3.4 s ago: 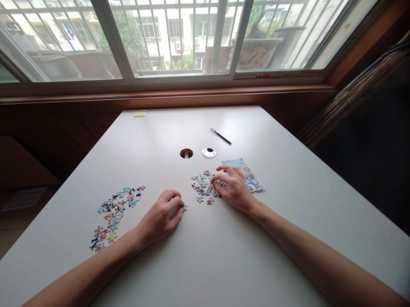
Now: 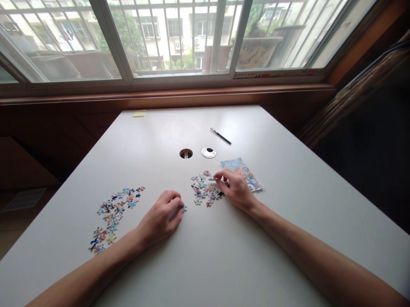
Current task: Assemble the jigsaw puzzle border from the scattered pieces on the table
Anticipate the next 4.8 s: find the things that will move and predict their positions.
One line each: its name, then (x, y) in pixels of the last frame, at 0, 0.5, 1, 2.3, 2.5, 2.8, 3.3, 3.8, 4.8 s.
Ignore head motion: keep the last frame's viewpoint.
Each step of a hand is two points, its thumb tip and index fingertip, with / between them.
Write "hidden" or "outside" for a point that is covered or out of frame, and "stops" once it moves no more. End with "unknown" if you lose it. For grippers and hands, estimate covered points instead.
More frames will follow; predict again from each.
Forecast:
light-blue edge puzzle piece: hidden (217, 178) (217, 175) (195, 208) (193, 206) (192, 208) stops
right hand: (219, 180)/(215, 180) (219, 179)/(216, 178) (220, 177)/(219, 179) (199, 210)/(202, 205) (195, 210)/(197, 206) (195, 210)/(196, 206) (195, 210)/(196, 207) (198, 205)/(197, 209) (207, 194)/(202, 196)

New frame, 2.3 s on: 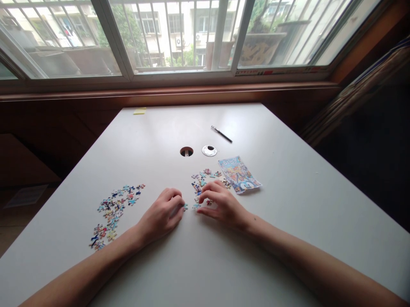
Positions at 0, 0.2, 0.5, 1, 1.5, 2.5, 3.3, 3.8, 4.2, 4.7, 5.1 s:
right hand: (199, 208)/(202, 204) (195, 208)/(197, 204) (195, 208)/(196, 204) (195, 208)/(196, 205) (198, 203)/(197, 207) (208, 192)/(202, 194) (224, 172)/(219, 171) (235, 172)/(223, 169) (213, 181)/(204, 175) stops

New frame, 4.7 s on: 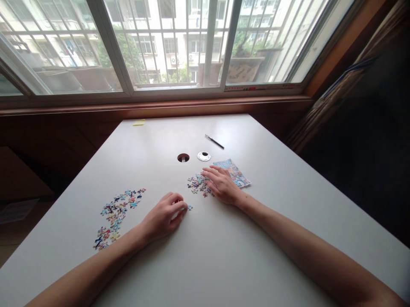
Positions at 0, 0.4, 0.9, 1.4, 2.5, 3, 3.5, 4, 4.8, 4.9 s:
blue and white edge puzzle piece: hidden hidden hidden (209, 177) (201, 181) (198, 198) (196, 203) (195, 206) stops
right hand: (208, 181)/(201, 176) (207, 182)/(199, 176) (214, 176)/(211, 176) (209, 177)/(209, 177) (207, 183)/(200, 184) (203, 201)/(199, 202) (202, 204)/(194, 203) (201, 207)/(195, 206) stops

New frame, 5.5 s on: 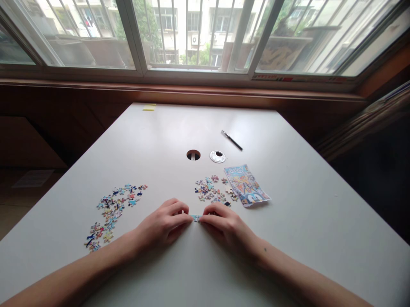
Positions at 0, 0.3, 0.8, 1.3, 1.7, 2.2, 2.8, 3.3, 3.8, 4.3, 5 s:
pale blue edge puzzle piece: hidden hidden hidden hidden hidden hidden hidden hidden (204, 178) (210, 179) (201, 219)
left hand: (185, 222)/(194, 224) (186, 222)/(193, 224) (184, 222)/(191, 225) (183, 226)/(194, 223) (185, 236)/(201, 229) (185, 234)/(197, 230) stops
right hand: (207, 223)/(199, 224) (207, 223)/(198, 223) (208, 225)/(201, 226) (211, 225)/(205, 227) (213, 228)/(209, 231) (211, 227)/(208, 232) (217, 219)/(212, 222) (213, 179)/(207, 176) (209, 178)/(203, 178) (211, 181)/(209, 180) (207, 223)/(204, 221)

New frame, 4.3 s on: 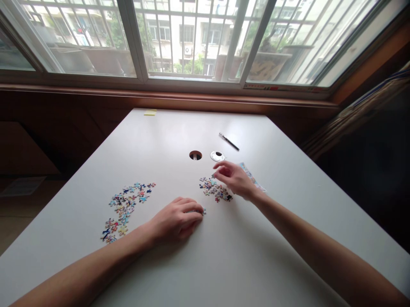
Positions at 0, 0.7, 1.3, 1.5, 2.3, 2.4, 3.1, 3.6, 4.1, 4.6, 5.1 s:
pale blue edge puzzle piece: (213, 175) (208, 210) (208, 211) (208, 210) (208, 210) (208, 210) (209, 211) stops
right hand: (214, 177)/(213, 176) (213, 213)/(210, 212) (214, 213)/(212, 213) (214, 213)/(211, 212) (217, 215)/(208, 214) (217, 215)/(208, 214) (216, 215)/(208, 215) (222, 194)/(220, 195) (215, 181)/(215, 181) (222, 179)/(221, 182) (227, 175)/(222, 176)

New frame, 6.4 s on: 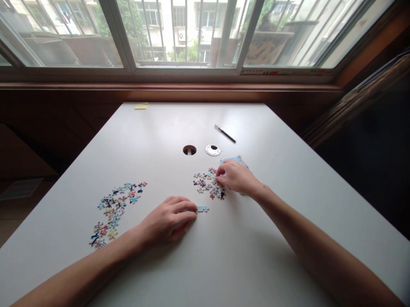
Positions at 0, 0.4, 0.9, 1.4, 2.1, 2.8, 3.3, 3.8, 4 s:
sky-blue puzzle piece: (217, 177) (218, 176) (214, 186) (210, 208) stops
left hand: (189, 221)/(197, 221) (188, 221)/(197, 221) (188, 221)/(197, 221) (188, 221)/(197, 220) (188, 220)/(197, 220) (185, 217)/(197, 219) (184, 216)/(196, 211) (185, 216)/(199, 212) (186, 217)/(200, 212)
right hand: (218, 177)/(219, 179) (220, 178)/(219, 178) (218, 188)/(216, 189) (217, 210)/(212, 211) (215, 211)/(210, 212) (216, 209)/(211, 211) (216, 211)/(209, 210) stops

